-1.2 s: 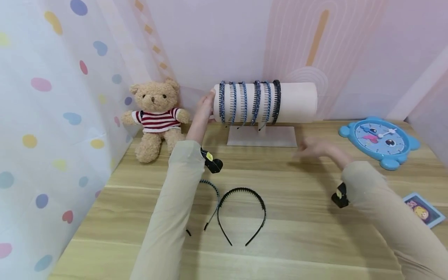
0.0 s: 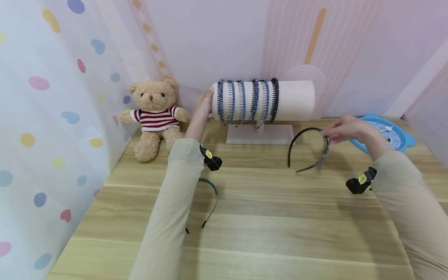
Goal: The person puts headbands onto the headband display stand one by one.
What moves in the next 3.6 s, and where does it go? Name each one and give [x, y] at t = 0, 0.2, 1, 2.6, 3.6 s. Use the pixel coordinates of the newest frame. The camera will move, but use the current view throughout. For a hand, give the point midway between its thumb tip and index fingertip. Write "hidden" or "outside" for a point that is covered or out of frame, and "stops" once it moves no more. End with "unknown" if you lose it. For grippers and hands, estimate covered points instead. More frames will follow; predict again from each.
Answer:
black headband with blue beads: hidden hidden [308, 97] [285, 97] [285, 97]
thin teal headband: [205, 180] [205, 180] [205, 180] [205, 180] [241, 160]

